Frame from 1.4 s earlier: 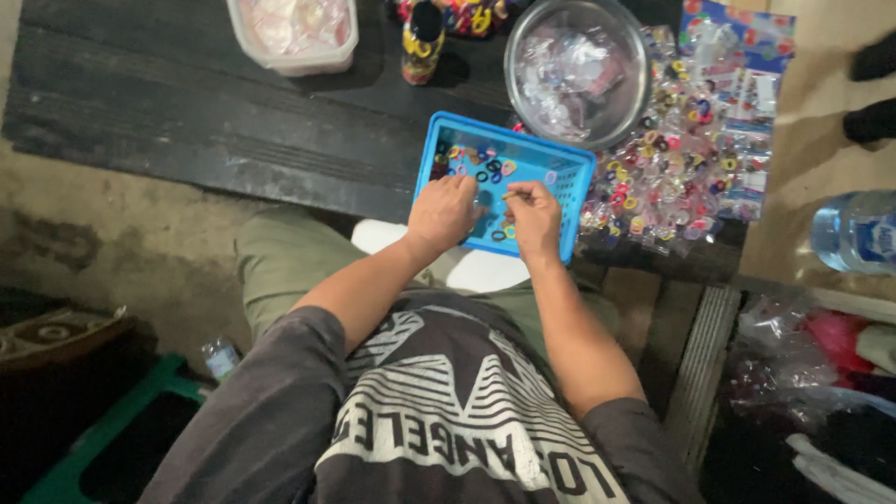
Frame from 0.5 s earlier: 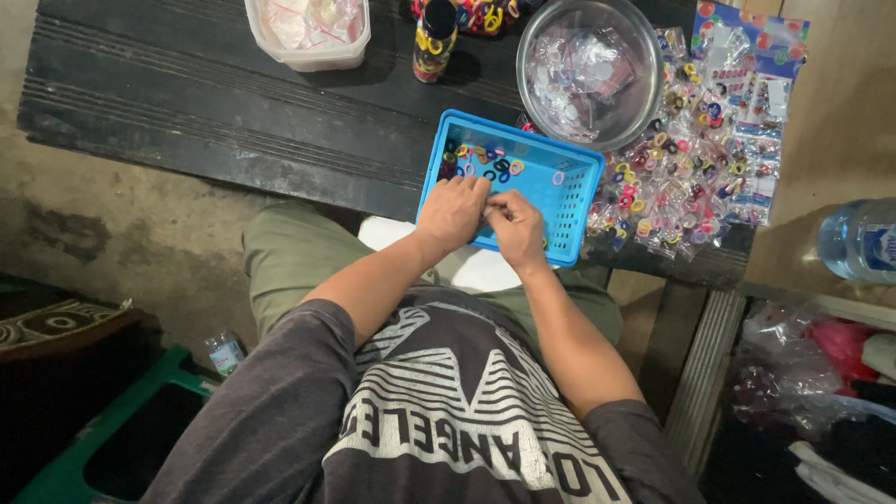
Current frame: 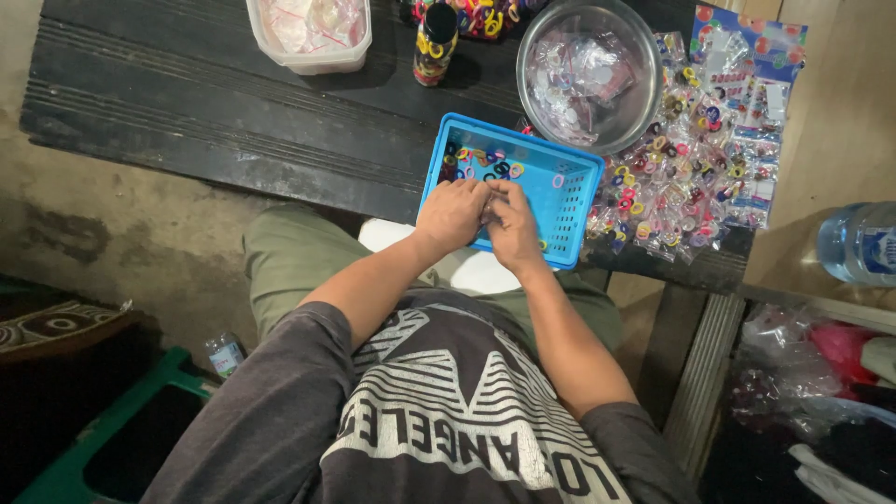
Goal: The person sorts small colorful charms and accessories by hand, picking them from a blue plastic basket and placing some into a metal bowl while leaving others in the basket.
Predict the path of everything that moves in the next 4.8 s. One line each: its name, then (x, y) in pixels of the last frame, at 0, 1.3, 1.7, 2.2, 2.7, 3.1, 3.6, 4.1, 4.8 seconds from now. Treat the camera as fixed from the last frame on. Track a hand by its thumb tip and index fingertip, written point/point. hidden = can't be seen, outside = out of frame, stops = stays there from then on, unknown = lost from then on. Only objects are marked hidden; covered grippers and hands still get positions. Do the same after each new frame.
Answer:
black hair tie: hidden (504, 239) (507, 226) (511, 210) (515, 193) (486, 208) hidden hidden hidden
left hand: (487, 212)/(478, 204) (483, 210)/(478, 198) (482, 205)/(474, 202) (480, 208)/(473, 206) (478, 200)/(473, 206) (481, 206)/(474, 204) (483, 213)/(488, 168) (473, 208)/(491, 168) (485, 215)/(483, 184)
right hand: (487, 212)/(482, 217) (520, 205)/(519, 207) (478, 199)/(469, 195) (494, 209)/(484, 189) (517, 193)/(517, 187) (491, 208)/(489, 209) (517, 202)/(511, 193) (500, 206)/(499, 189) (490, 210)/(481, 205)

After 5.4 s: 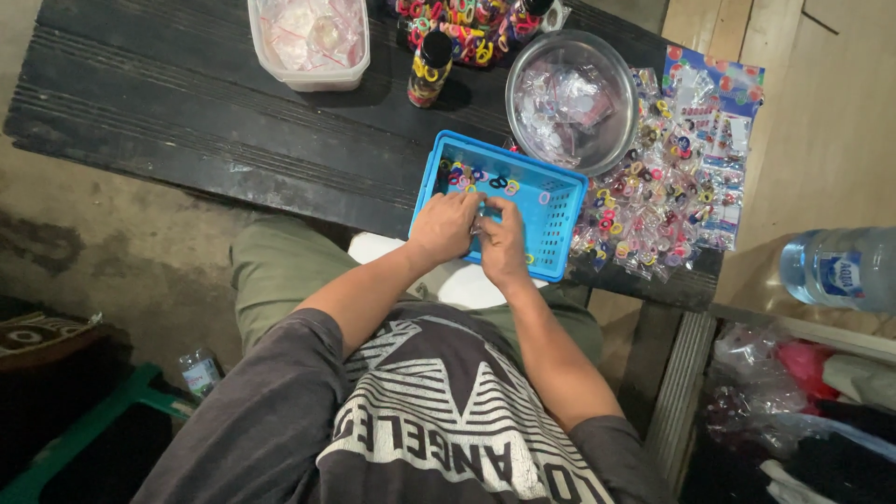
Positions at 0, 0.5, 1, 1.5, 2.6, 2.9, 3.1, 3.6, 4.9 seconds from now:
small clear plastic bag: (480, 218) (479, 217) (477, 216) (478, 212) (479, 224) hidden hidden hidden (495, 208)
left hand: (478, 223)/(473, 211) (475, 222)/(470, 220) (478, 213)/(472, 211) (492, 235)/(470, 208) (478, 217)/(472, 210) (477, 219)/(472, 209) (479, 227)/(476, 208) (478, 222)/(491, 193) (489, 215)/(489, 197)
right hand: (480, 222)/(473, 227) (479, 232)/(460, 225) (480, 228)/(481, 215) (488, 205)/(486, 204) (496, 213)/(500, 215) (478, 221)/(471, 227) (478, 226)/(472, 221) (474, 226)/(467, 223) (510, 209)/(509, 210)

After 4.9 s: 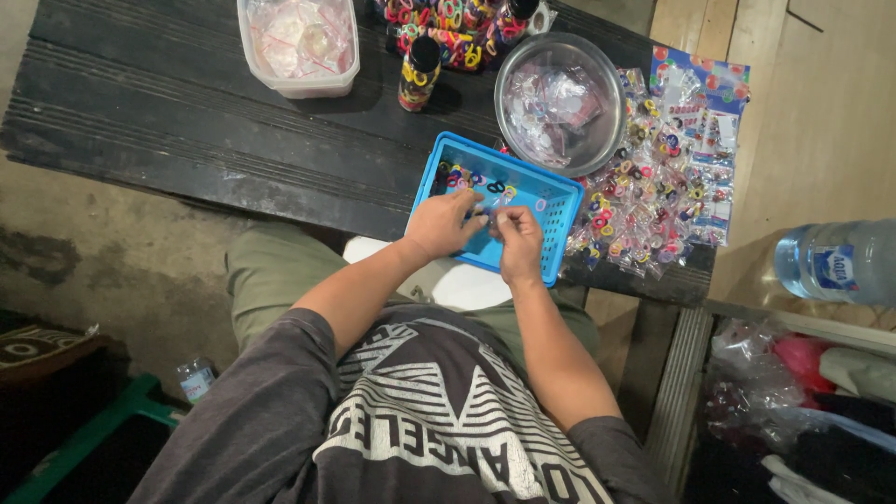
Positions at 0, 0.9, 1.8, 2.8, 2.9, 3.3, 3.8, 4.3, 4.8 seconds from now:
small clear plastic bag: (487, 213) (486, 207) (484, 216) (662, 172) (658, 170) hidden hidden hidden hidden
left hand: (481, 220)/(481, 202) (461, 221)/(477, 187) (481, 225)/(473, 199) (487, 230)/(479, 213) (488, 230)/(479, 213) (492, 231)/(482, 213) (493, 230)/(480, 214) (489, 225)/(474, 209) (489, 219)/(473, 205)
right hand: (502, 214)/(501, 214) (503, 215)/(505, 209) (503, 216)/(500, 213) (662, 178)/(671, 171) (655, 180)/(674, 171) (598, 141)/(604, 127) (525, 138)/(538, 120) (526, 141)/(537, 113) (531, 146)/(521, 119)

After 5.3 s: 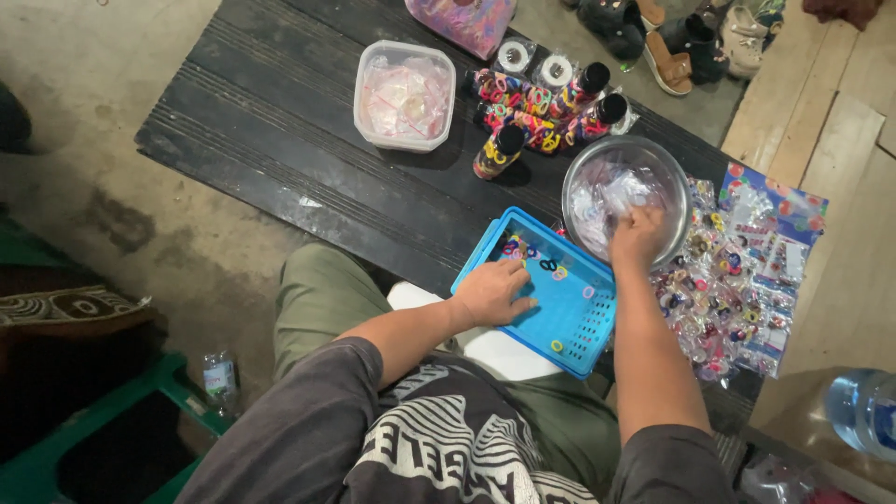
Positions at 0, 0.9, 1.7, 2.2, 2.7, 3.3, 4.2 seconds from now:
clear bag with dark red ring: (626, 218) (546, 274) (577, 285) (622, 229) stops
left hand: (533, 303)/(521, 284) (533, 306)/(538, 258) (522, 305)/(523, 284) (520, 310)/(534, 281) (552, 327)/(550, 262) (550, 308)/(538, 273) (524, 298)/(513, 292)
right hand: (624, 219)/(625, 220) (535, 291)/(537, 296) (570, 299)/(567, 304) (563, 286)/(565, 276) (538, 297)/(547, 282) (544, 299)/(551, 284) (514, 304)/(508, 300)

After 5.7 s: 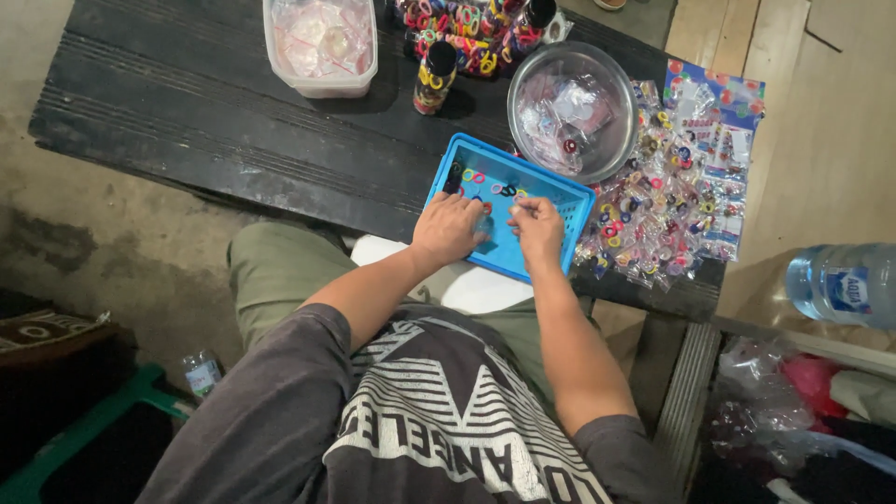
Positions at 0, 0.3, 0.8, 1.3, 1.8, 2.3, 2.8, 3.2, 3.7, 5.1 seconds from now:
pink hair tie: hidden hidden hidden hidden hidden hidden (507, 220) (488, 234) hidden hidden
right hand: (514, 209)/(518, 204) (495, 222)/(499, 221) (481, 229)/(480, 238) (502, 229)/(506, 203) (494, 233)/(490, 212) (503, 212)/(504, 208) (512, 219)/(511, 217) (485, 234)/(489, 231) (488, 234)/(480, 233) (480, 221)/(475, 219)

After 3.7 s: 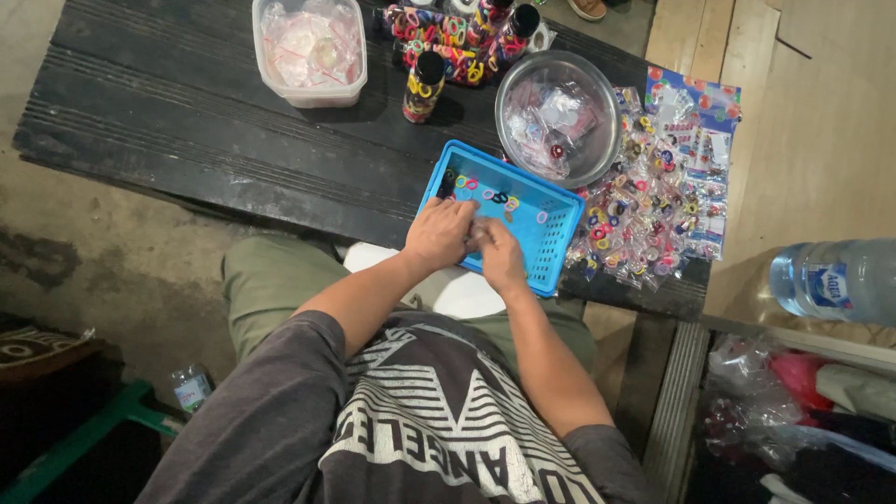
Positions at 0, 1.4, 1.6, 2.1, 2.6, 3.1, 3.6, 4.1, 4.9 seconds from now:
lilac hair tie: hidden hidden hidden hidden hidden hidden (494, 214) (474, 223) hidden
left hand: (477, 234)/(467, 222) (471, 223)/(462, 219) (471, 228)/(463, 219) (473, 237)/(461, 219) (477, 232)/(462, 217) (475, 223)/(463, 211) (471, 230)/(462, 218) (469, 217)/(462, 217) (478, 229)/(468, 219)
right hand: (476, 231)/(468, 230) (468, 221)/(463, 219) (462, 228)/(458, 220) (498, 207)/(500, 191) (489, 207)/(489, 205) (485, 233)/(482, 207) (497, 218)/(491, 204) (478, 224)/(484, 225) (484, 224)/(474, 219)

